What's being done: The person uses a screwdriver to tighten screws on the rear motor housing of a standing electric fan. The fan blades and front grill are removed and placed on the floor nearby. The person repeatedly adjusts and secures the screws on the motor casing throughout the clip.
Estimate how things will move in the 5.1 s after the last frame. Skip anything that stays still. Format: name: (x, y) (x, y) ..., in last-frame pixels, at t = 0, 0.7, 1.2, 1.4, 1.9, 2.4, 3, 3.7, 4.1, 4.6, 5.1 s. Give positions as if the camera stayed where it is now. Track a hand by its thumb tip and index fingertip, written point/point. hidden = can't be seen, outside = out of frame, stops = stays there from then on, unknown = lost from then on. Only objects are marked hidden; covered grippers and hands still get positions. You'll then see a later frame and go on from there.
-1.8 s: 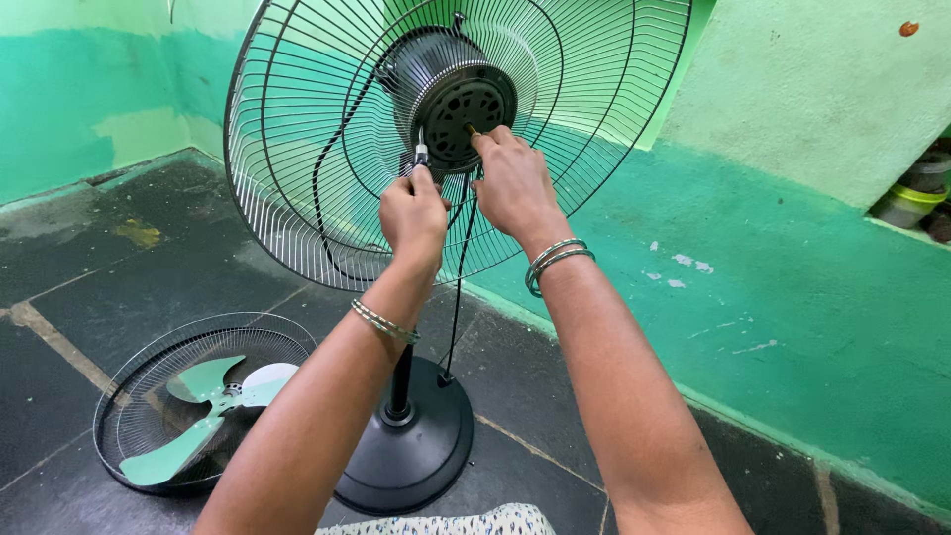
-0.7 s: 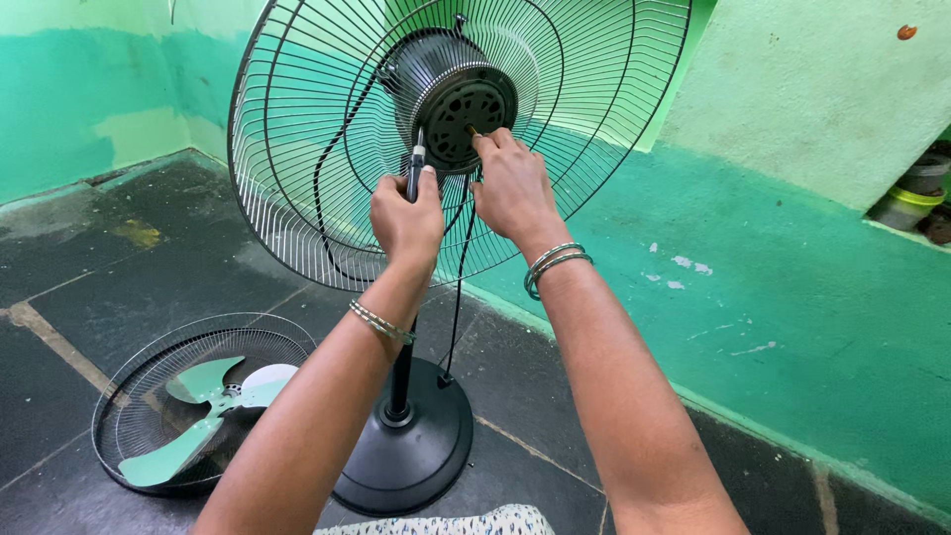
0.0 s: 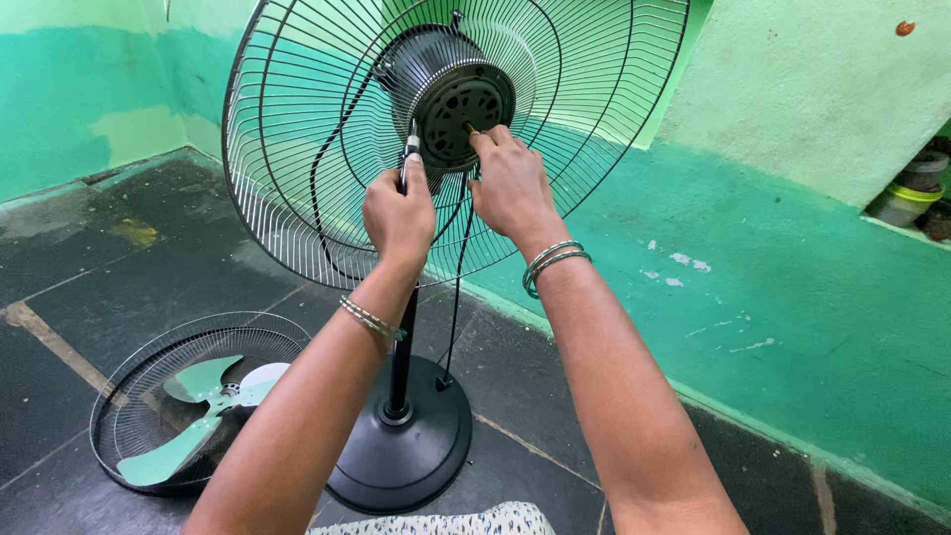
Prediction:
black-handled screwdriver: (409, 158) (421, 181) (500, 159) (538, 130) (523, 107) (521, 107) (522, 103) (516, 93) (515, 91) (516, 97) (559, 151)
left hand: (417, 158)/(416, 195) (437, 186)/(427, 184) (500, 173)/(498, 159) (505, 180)/(496, 134) (476, 210)/(493, 144) stops
right hand: (474, 186)/(475, 137) (471, 196)/(468, 126) (505, 200)/(514, 178) (553, 152)/(555, 132) (520, 113)/(531, 111) (520, 111)/(530, 114) (532, 117)/(541, 99) (518, 103)/(543, 91) (533, 96)/(533, 85) (532, 114)/(529, 86) (562, 155)/(571, 141)

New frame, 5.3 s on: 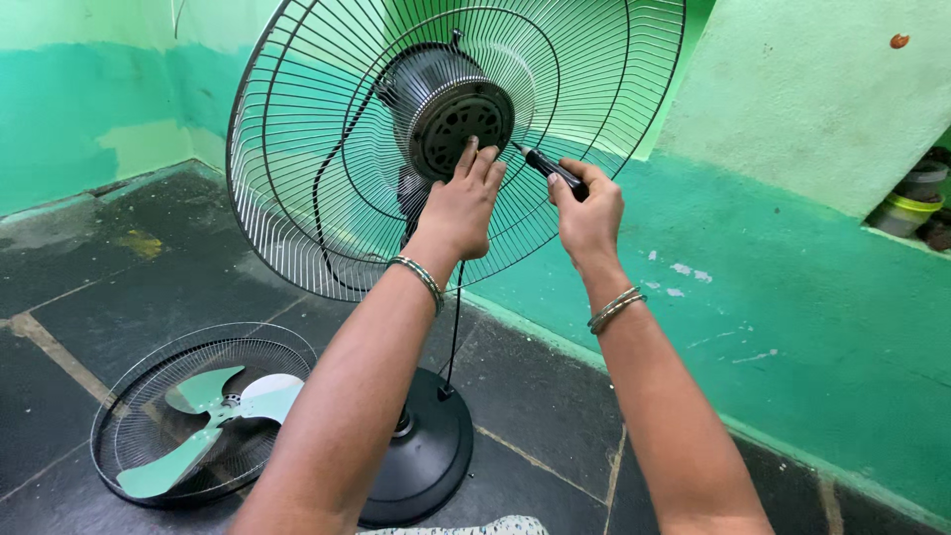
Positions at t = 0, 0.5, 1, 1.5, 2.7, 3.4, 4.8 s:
black-handled screwdriver: (547, 166) (542, 167) (541, 167) (539, 167) (534, 160) (542, 168) (495, 217)
left hand: (467, 224)/(498, 160) (468, 227)/(498, 161) (469, 226)/(500, 163) (468, 227)/(499, 165) (468, 214)/(501, 153) (449, 180)/(492, 168) (450, 181)/(493, 161)
right hand: (554, 177)/(561, 163) (552, 168)/(552, 162) (569, 161)/(553, 173) (543, 181)/(540, 165) (545, 155)/(555, 157) (548, 180)/(555, 159) (492, 220)/(501, 206)

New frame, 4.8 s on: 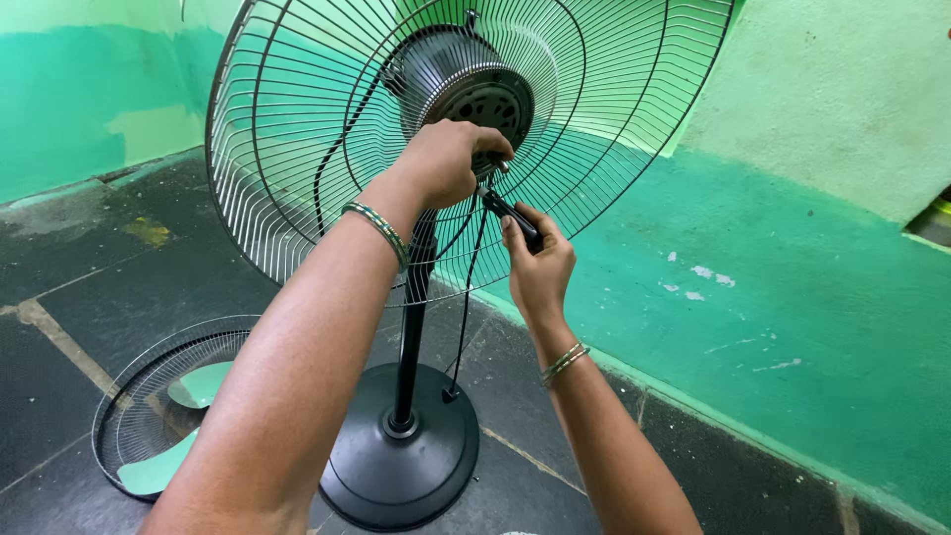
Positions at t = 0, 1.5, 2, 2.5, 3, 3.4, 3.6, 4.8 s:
black-handled screwdriver: (508, 215) (509, 210) (499, 210) (495, 212) (486, 209) (523, 209) (541, 168) (493, 149)
left hand: (461, 176)/(508, 155) (466, 178)/(514, 153) (464, 175)/(512, 153) (469, 179)/(511, 152) (460, 178)/(509, 155) (458, 176)/(510, 154) (469, 184)/(512, 147) (433, 142)/(433, 145)
right hand: (505, 219)/(515, 203) (504, 213)/(517, 208) (494, 216)/(506, 208) (488, 223)/(503, 215) (483, 217)/(492, 217) (509, 220)/(525, 214) (516, 171)/(529, 170) (510, 163)/(513, 160)

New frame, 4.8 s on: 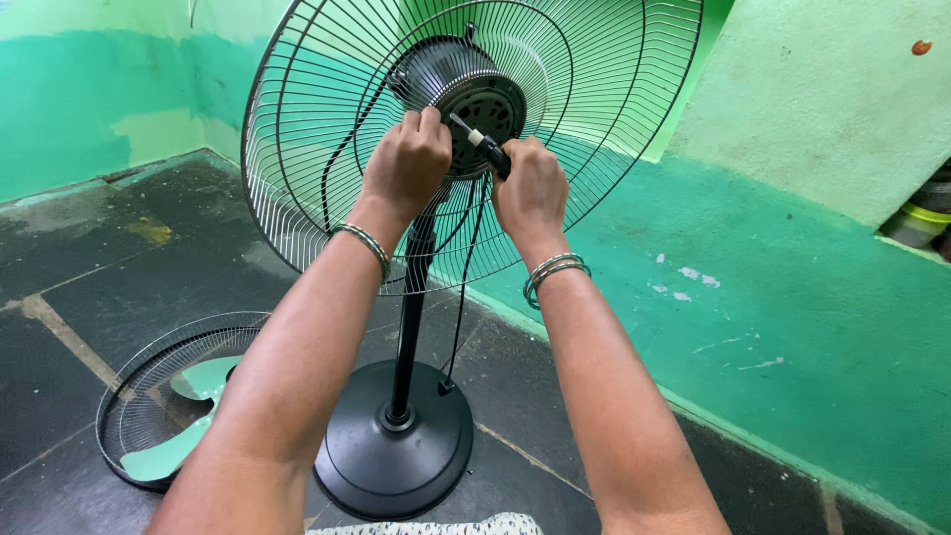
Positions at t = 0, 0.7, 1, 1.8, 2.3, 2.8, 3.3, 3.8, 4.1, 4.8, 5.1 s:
black-handled screwdriver: (484, 147) (486, 147) (486, 146) (487, 146) (487, 146) (485, 146) (486, 147) (486, 148) (526, 140) (532, 122) (532, 120)
left hand: (428, 141)/(428, 143) (430, 143)/(431, 134) (431, 138)/(425, 139) (430, 139)/(428, 133) (433, 140)/(429, 136) (432, 135)/(422, 140) (432, 135)/(423, 134) (439, 147)/(437, 138) (467, 197)/(499, 140) (472, 217)/(508, 155) (470, 217)/(510, 155)
right hand: (500, 161)/(503, 158) (499, 163)/(503, 159) (501, 163)/(503, 158) (502, 165)/(504, 160) (504, 164)/(504, 158) (504, 165)/(504, 159) (501, 166)/(505, 163) (500, 163)/(503, 160) (519, 165)/(520, 167) (534, 128)/(538, 123) (535, 124)/(537, 121)

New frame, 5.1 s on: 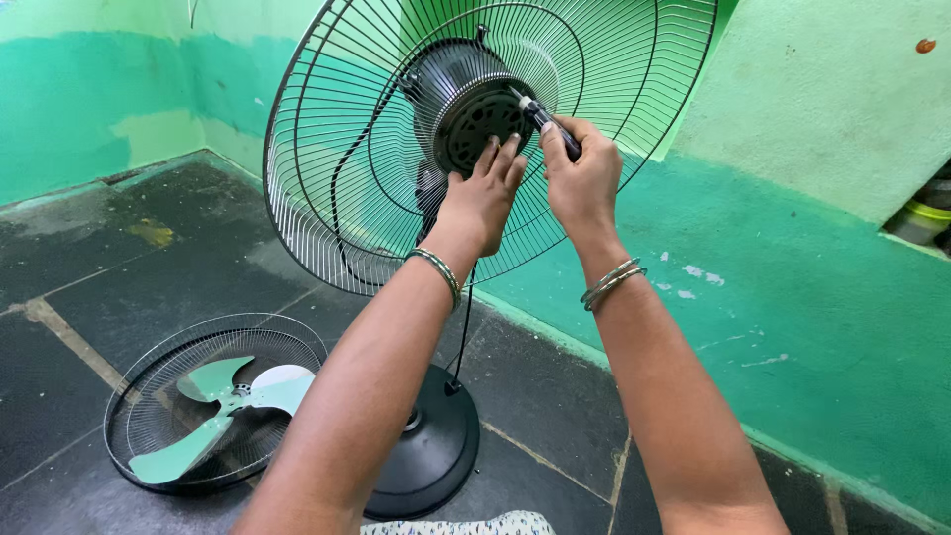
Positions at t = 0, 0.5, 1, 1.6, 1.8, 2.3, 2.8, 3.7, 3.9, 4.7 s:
black-handled screwdriver: (544, 120) (544, 123) (541, 118) (541, 109) (538, 105) (539, 107) (536, 106) (546, 118) (553, 119) (574, 138)
right hand: (547, 125)/(548, 122) (544, 130)/(554, 120) (542, 131)/(554, 112) (551, 119)/(564, 98) (553, 107)/(563, 106) (555, 101)/(565, 100) (550, 106)/(559, 102) (551, 131)/(566, 115) (557, 133)/(567, 118) (546, 138)/(541, 159)

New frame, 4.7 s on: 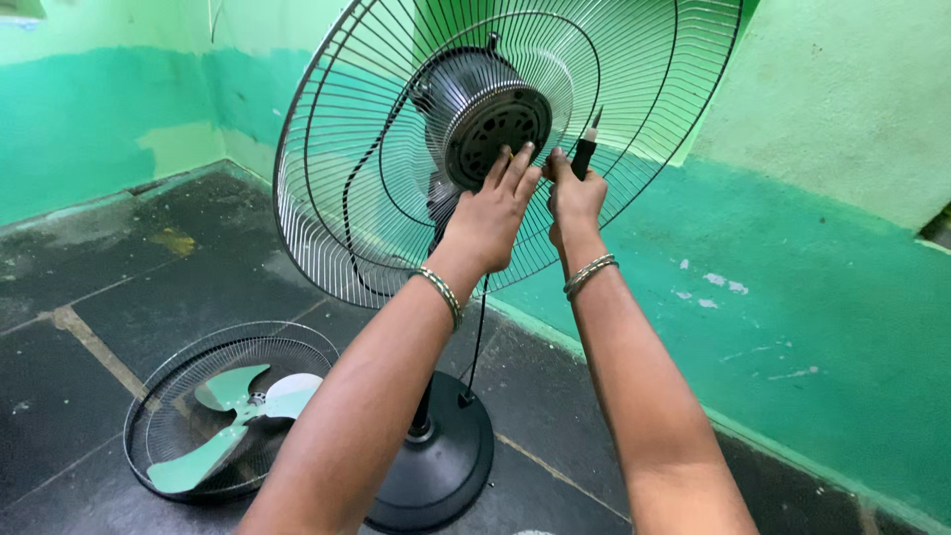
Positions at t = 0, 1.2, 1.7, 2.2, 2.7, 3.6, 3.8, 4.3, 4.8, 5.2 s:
black-handled screwdriver: (585, 147) (574, 142) (559, 185) (562, 184) (564, 176) stops
right hand: (556, 147)/(551, 169) (547, 148)/(546, 166) (554, 194)/(560, 193) (555, 186)/(567, 185) (570, 180)/(577, 176) (577, 176)/(582, 173) (577, 183)/(582, 175) (577, 169)/(577, 171) (575, 181)/(583, 167) (568, 182)/(576, 181)

